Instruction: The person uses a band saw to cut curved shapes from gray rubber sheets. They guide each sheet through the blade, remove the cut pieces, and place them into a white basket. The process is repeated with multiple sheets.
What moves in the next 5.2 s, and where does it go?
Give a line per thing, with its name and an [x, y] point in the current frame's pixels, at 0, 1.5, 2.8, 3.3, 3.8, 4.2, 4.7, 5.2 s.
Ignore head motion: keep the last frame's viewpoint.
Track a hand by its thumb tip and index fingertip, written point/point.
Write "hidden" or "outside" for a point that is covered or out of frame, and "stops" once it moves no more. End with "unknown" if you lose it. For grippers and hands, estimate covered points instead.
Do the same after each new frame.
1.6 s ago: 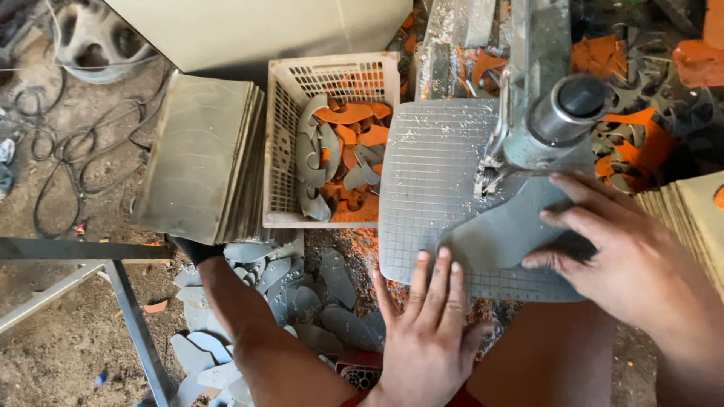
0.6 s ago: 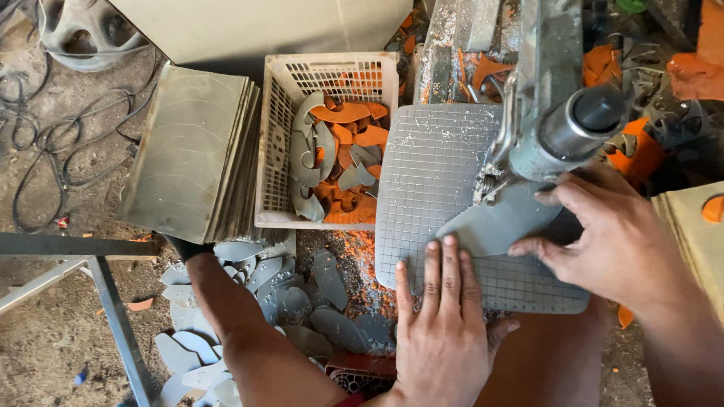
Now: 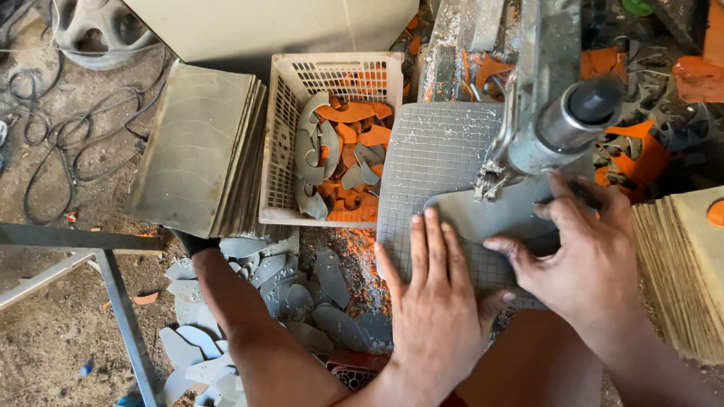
curved gray rubber piece: [498, 211] [496, 207] [493, 205] [485, 209] [481, 207] [480, 202] [484, 194] [482, 193]
left hand: [510, 298]/[441, 227] [561, 308]/[459, 222] [571, 329]/[478, 246] [522, 327]/[451, 231] [451, 287]/[435, 210] [569, 356]/[482, 275] [562, 339]/[490, 263] [551, 327]/[481, 251]
right hand: [493, 242]/[548, 193] [525, 251]/[546, 230] [535, 264]/[528, 235] [501, 267]/[508, 243] [480, 255]/[494, 237] [507, 238]/[505, 184] [515, 236]/[508, 185] [512, 227]/[516, 184]

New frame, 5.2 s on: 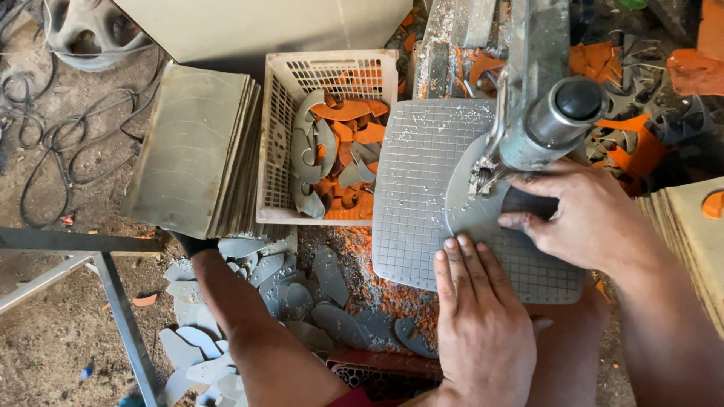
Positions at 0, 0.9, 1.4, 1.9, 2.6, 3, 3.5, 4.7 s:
curved gray rubber piece: [475, 189] [472, 182] [471, 177] [470, 172] [475, 168] [476, 166] [475, 145] hidden
left hand: [545, 322]/[474, 246] [482, 267]/[455, 223] [507, 329]/[454, 214] [444, 241]/[453, 204] [435, 233]/[451, 199] [435, 230]/[449, 197] [437, 200]/[446, 170] [337, 269]/[316, 272]
right hand: [505, 223]/[508, 180] [497, 211]/[518, 177] [509, 191]/[519, 175] [515, 192]/[525, 172] [519, 193]/[529, 177] [522, 196]/[532, 181] [521, 181]/[546, 178] [525, 228]/[537, 224]

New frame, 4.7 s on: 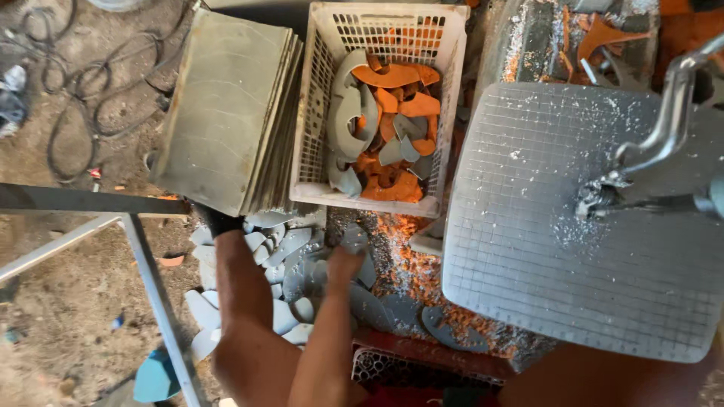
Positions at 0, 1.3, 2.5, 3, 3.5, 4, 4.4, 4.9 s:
gray rubber piece with wavy edge: [359, 253] [363, 248] [477, 400] [593, 275] [594, 262] [598, 259] [600, 256] [610, 259]
left hand: [367, 248]/[344, 248] [377, 260]/[352, 246] [415, 357]/[422, 330] [517, 278]/[519, 228] [496, 246]/[511, 196] [499, 238]/[516, 194] [503, 248]/[511, 201] [527, 271]/[508, 219]
right hand: [593, 231]/[608, 228] [651, 332]/[677, 320] outside/[516, 400] [601, 338]/[594, 302] [602, 327]/[593, 297] [605, 319]/[598, 289] [630, 295]/[620, 279] [668, 262]/[654, 260]

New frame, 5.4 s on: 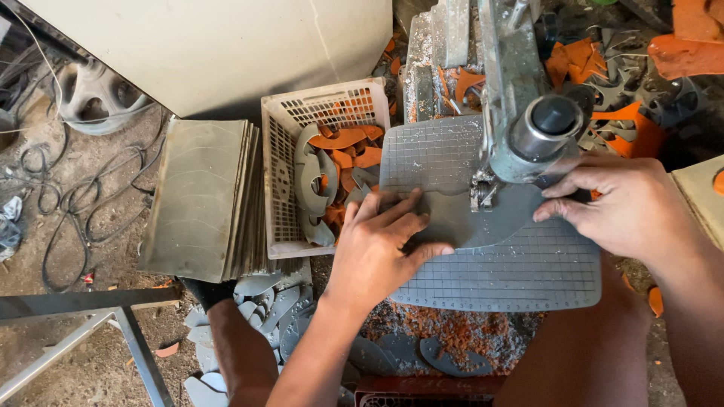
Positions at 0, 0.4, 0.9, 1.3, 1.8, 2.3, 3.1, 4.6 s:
gray rubber piece with wavy edge: [475, 219] [475, 218] [468, 221] [463, 237] [464, 230] [468, 217] [471, 208] [465, 196]
left hand: [448, 256]/[422, 222] [457, 258]/[424, 236] [475, 292]/[417, 248] [484, 313]/[435, 270] [501, 320]/[462, 276] [517, 320]/[484, 279] [519, 334]/[500, 296] [518, 304]/[500, 255]
right hand: [555, 204]/[539, 182] [549, 184]/[544, 175] [537, 214]/[538, 194] [505, 254]/[512, 226] [507, 227]/[514, 206] [504, 201]/[507, 188] [511, 176]/[506, 158] [523, 257]/[516, 226]

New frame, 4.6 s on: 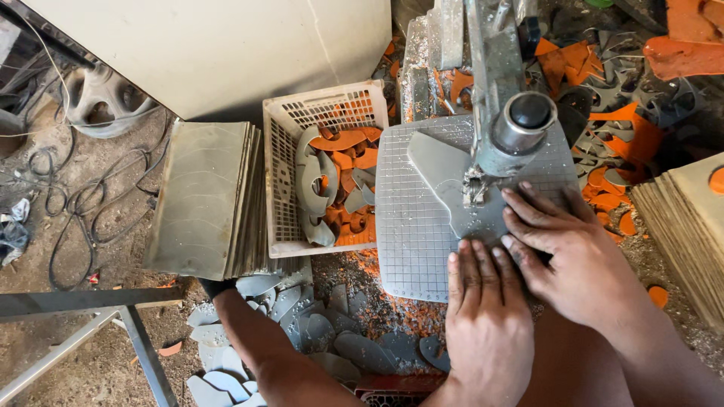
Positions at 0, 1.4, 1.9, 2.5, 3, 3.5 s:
gray rubber piece with wavy edge: [459, 189] [454, 181] [453, 176] [450, 176] [448, 176] [446, 170]
left hand: [511, 292]/[493, 246] [419, 217]/[410, 175] [410, 202]/[408, 178] [416, 194]/[411, 177] [415, 185]/[403, 167] [413, 181]/[398, 166]
right hand: [516, 248]/[509, 217] [490, 230]/[501, 205] [504, 224]/[500, 207] [508, 223]/[497, 209] [506, 214]/[502, 196] [509, 206]/[500, 191]

